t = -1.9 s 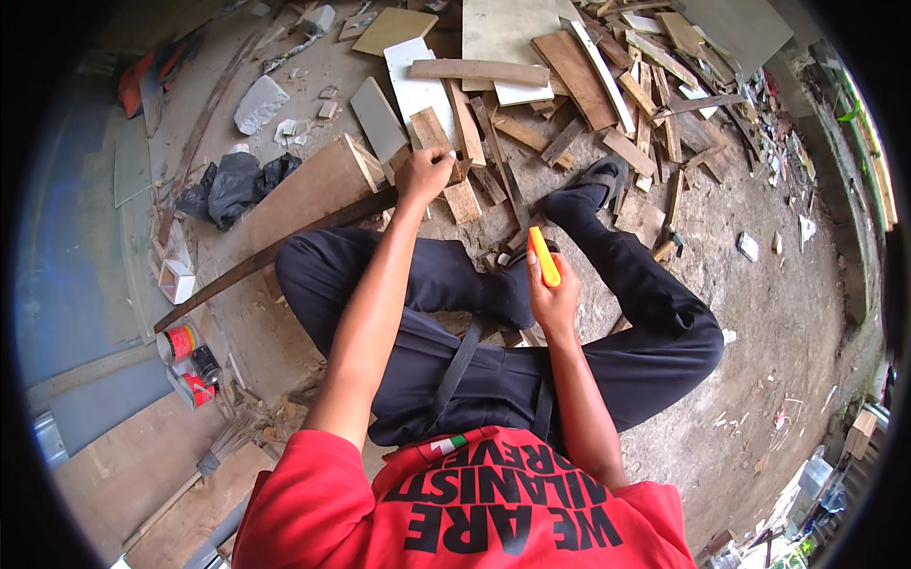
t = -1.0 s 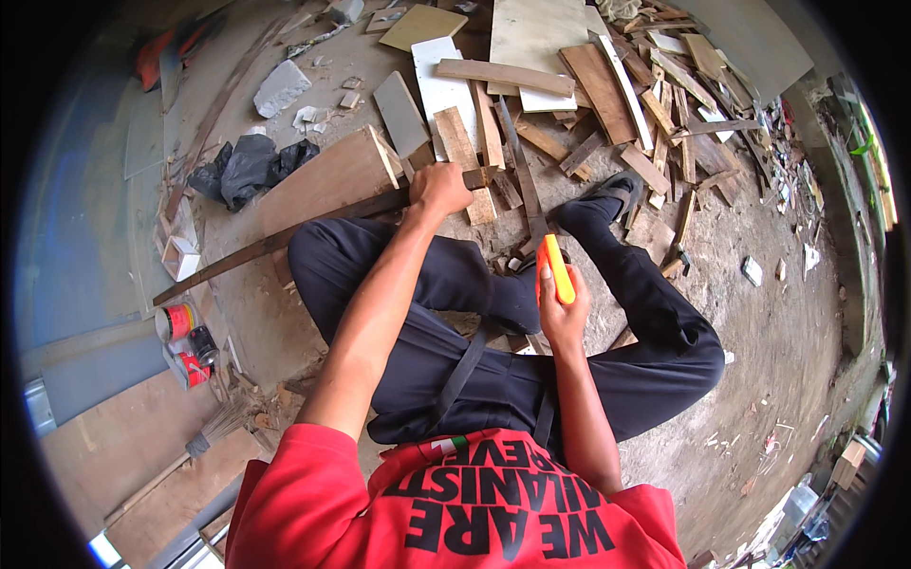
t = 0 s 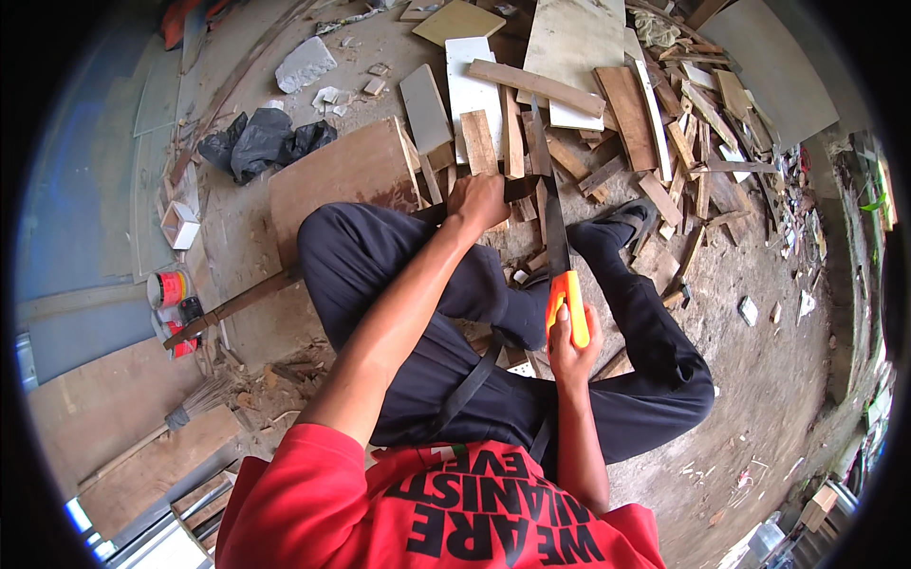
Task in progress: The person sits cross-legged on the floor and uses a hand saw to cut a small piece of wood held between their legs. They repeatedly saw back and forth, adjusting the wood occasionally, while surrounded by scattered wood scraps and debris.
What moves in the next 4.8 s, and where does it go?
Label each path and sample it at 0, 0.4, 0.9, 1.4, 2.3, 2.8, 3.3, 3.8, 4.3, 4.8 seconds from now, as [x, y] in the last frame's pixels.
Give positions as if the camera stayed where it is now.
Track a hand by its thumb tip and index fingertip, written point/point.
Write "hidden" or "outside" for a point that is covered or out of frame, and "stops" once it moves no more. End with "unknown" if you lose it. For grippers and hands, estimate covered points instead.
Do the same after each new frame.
hand saw with orange-yellow handle: [559, 259] [557, 257] [550, 271] [555, 265] [559, 275] [547, 203] [559, 302] [577, 314] [576, 326] [567, 280]
long dark wooden strip: [289, 276] [292, 269] [285, 274] [302, 255] [291, 261] [291, 248] [290, 283] [287, 259] [291, 240] [295, 244]
left hand: [499, 200]/[490, 195] [492, 200]/[489, 198] [486, 200]/[487, 198] [502, 198]/[495, 201] [501, 201]/[486, 195] [502, 207]/[492, 201] [492, 180]/[479, 177] [487, 200]/[477, 196] [490, 200]/[484, 193] [487, 194]/[482, 188]
right hand: [563, 306]/[564, 307] [558, 306]/[562, 306] [556, 323]/[559, 321] [566, 322]/[567, 325] [570, 327]/[577, 331] [547, 237]/[557, 250] [566, 354]/[577, 360] [604, 376]/[601, 384] [593, 404]/[596, 393] [565, 339]/[575, 331]

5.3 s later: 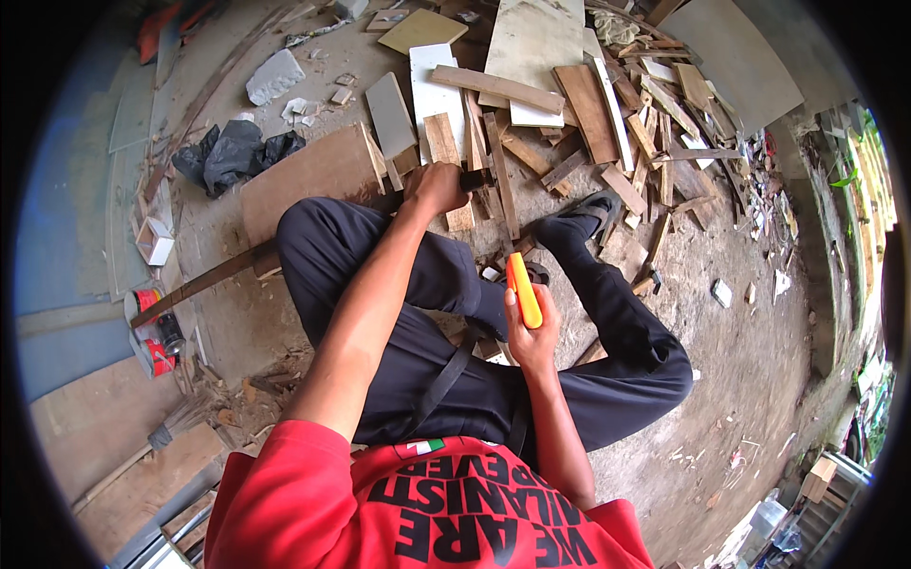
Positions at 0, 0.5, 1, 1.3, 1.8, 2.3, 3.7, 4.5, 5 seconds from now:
hand saw with orange-yellow handle: [512, 250] [512, 241] [512, 248] [508, 256] [504, 231] [502, 203] [501, 181] [521, 246] [512, 258]
long dark wooden strip: [270, 248] [275, 247] [275, 247] [275, 242] [273, 244] [276, 241] [260, 247] [277, 237] [296, 226]
left hand: [459, 193]/[451, 185] [458, 169]/[450, 182] [458, 186]/[451, 193] [459, 184]/[455, 192] [461, 181]/[452, 187] [466, 180]/[460, 186] [459, 164]/[441, 175] [470, 194]/[461, 176] [470, 201]/[466, 183]
right hand: [508, 292]/[518, 290] [515, 281]/[516, 301] [518, 291]/[518, 299] [507, 300]/[505, 307] [500, 271]/[500, 280] [499, 241]/[497, 254] [494, 224]/[493, 228] [507, 287]/[508, 295] [507, 310]/[508, 314]

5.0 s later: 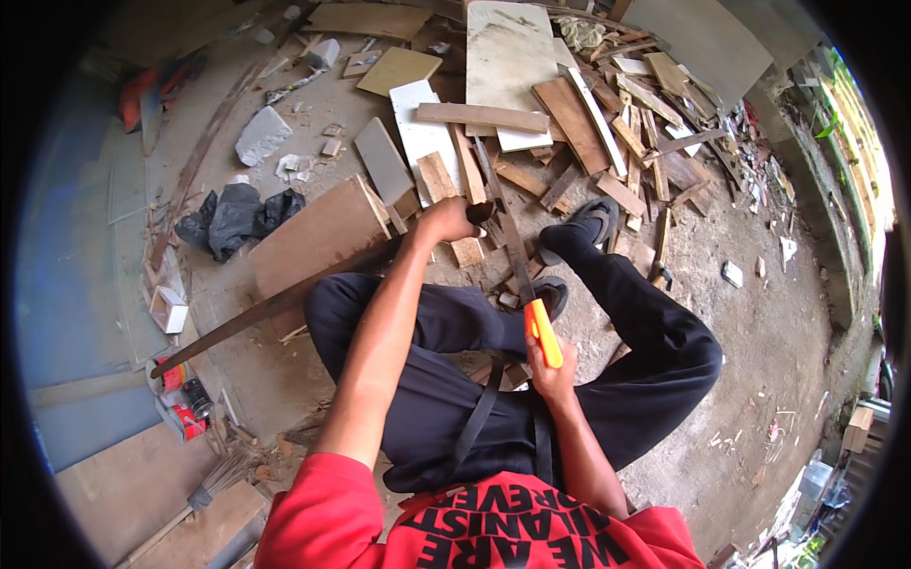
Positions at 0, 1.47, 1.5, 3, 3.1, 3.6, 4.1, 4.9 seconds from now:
hand saw with orange-yellow handle: [527, 287] [531, 315] [532, 325] [498, 196] [497, 215] [497, 187] [517, 261] [499, 205]
long dark wooden strip: [310, 283] [319, 274] [319, 274] [333, 265] [333, 266] [332, 266] [333, 271] [326, 272]
left hand: [476, 236]/[469, 218] [449, 212]/[453, 220] [448, 211]/[453, 220] [458, 217]/[461, 210] [459, 222]/[462, 218] [461, 222]/[464, 219] [456, 223]/[454, 221] [466, 224]/[466, 219]
right hand: [529, 338]/[530, 342] [535, 366]/[538, 376] [538, 376]/[539, 384] [501, 234]/[508, 249] [497, 264]/[505, 273] [498, 238]/[505, 250] [519, 308]/[520, 315] [500, 249]/[504, 260]

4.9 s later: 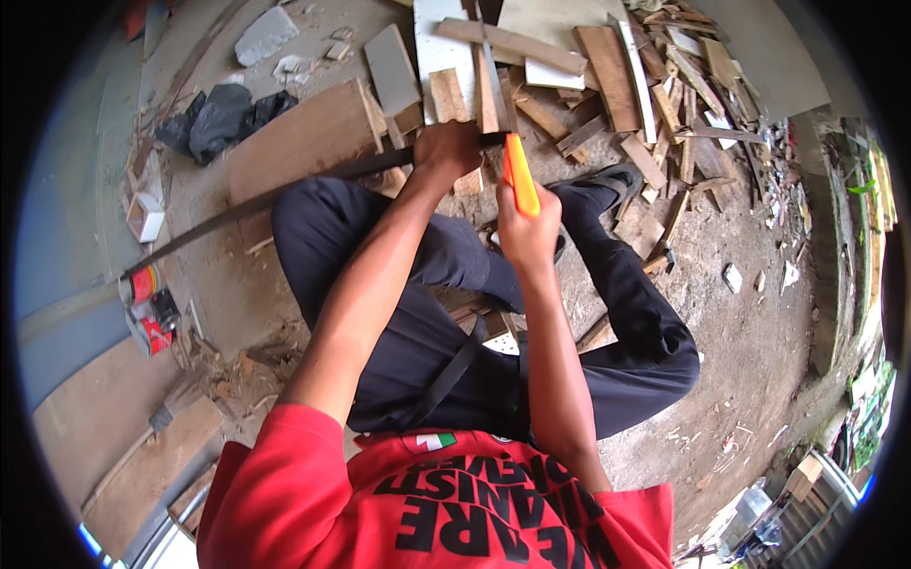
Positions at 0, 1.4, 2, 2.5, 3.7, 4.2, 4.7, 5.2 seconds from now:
hand saw with orange-yellow handle: [510, 135] [525, 294] [520, 296] [512, 167] [562, 215] [554, 212] stops
long dark wooden strip: [302, 186] [300, 192] [305, 186] [321, 178] [313, 179] stops
left hand: [467, 151]/[468, 145] [463, 144]/[453, 146] [454, 136]/[449, 134] [458, 139]/[456, 133] [485, 120]/[481, 113] [481, 109]/[474, 106] [476, 109]/[473, 108] [468, 93]/[469, 97]
right hand: [502, 185]/[504, 198] [518, 354]/[521, 357] [511, 353]/[512, 351] [500, 222]/[506, 222] [544, 245]/[543, 255] [534, 244]/[536, 252] stops

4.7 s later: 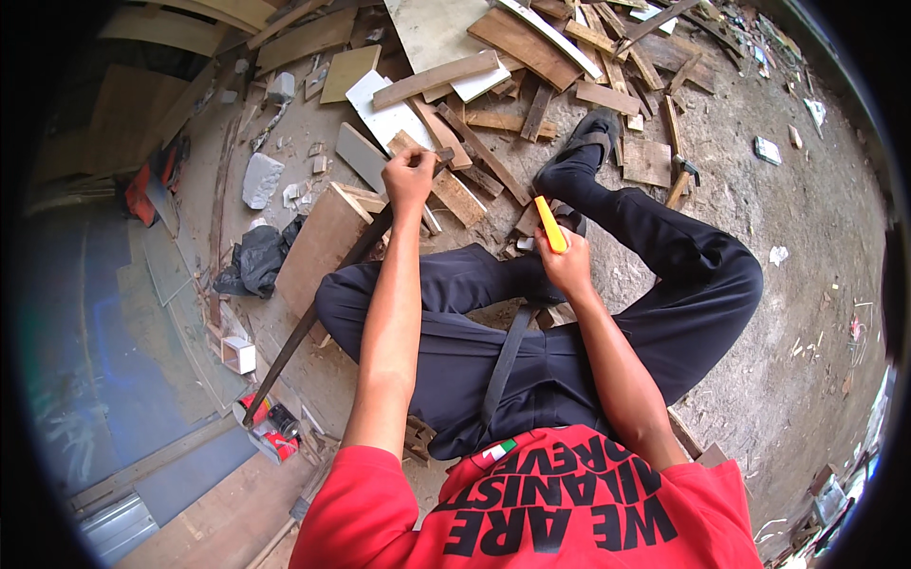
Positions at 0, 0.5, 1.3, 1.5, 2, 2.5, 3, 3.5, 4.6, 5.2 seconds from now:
hand saw with orange-yellow handle: [538, 196] [539, 195] [541, 194] [530, 197] [514, 205] [520, 186] [513, 198] [519, 199] [539, 234] [531, 232]
long dark wooden strip: [339, 267] [338, 270] [342, 269] [337, 275] [333, 280] [316, 312] [328, 302] [338, 311] [337, 299] [302, 321]
left hand: [428, 152]/[427, 152] [416, 143]/[422, 145] [438, 173]/[425, 159] [445, 177]/[430, 171] [458, 195]/[447, 181] [458, 177]/[442, 166] [474, 198]/[464, 188] [477, 178]/[461, 172] [476, 177]/[470, 185] [406, 161]/[408, 184]
right hand: [536, 232]/[544, 240] [537, 231]/[543, 237] [539, 232]/[543, 235] [532, 243]/[538, 245] [517, 252]/[527, 257] [535, 234]/[538, 251] [538, 245]/[539, 256] [549, 250]/[550, 267] [570, 287]/[575, 294] [563, 290]/[563, 299]

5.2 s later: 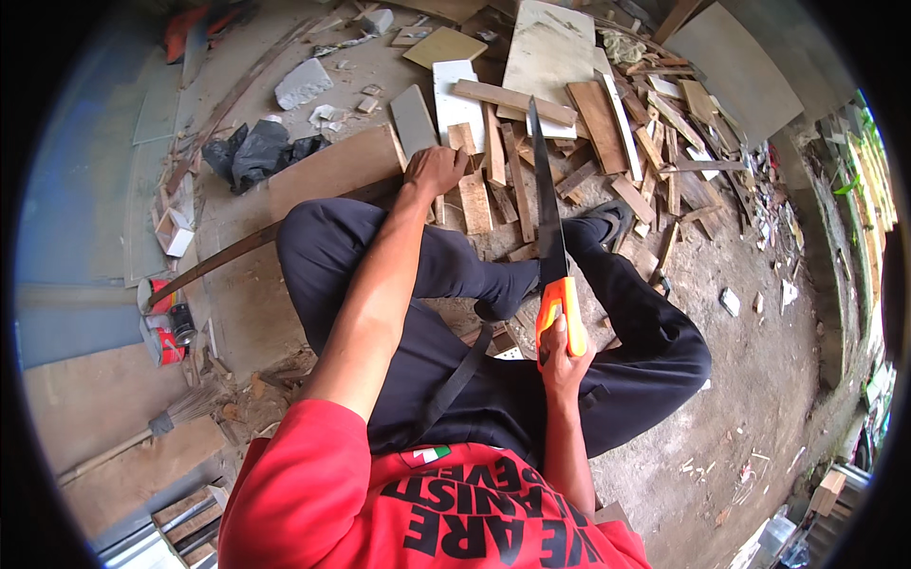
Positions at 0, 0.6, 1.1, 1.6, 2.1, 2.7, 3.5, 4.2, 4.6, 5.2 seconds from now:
hand saw with orange-yellow handle: [554, 260] [503, 250] [513, 250] [513, 237] [510, 241] [509, 250] [500, 220] [500, 244] [485, 164] [489, 166]
long dark wooden strip: [282, 228] [299, 222] [306, 217] [309, 234] [335, 236] [260, 257] [268, 257] [268, 253] [274, 245] [275, 245]
left hand: [469, 149]/[453, 168] [452, 161]/[446, 167] [463, 197]/[462, 181] [469, 192]/[472, 194] [469, 198]/[468, 195] [455, 195]/[457, 202] [454, 185]/[447, 189] [455, 181]/[452, 192] [472, 188]/[465, 192] [477, 192]/[467, 197]
right hand: [558, 318]/[550, 327] [521, 306]/[520, 322] [525, 311]/[520, 324] [528, 289]/[524, 306] [517, 294]/[519, 307] [515, 294]/[523, 310] [502, 261]/[507, 270] [504, 287]/[509, 295] [483, 200]/[488, 210] [487, 204]/[495, 222]

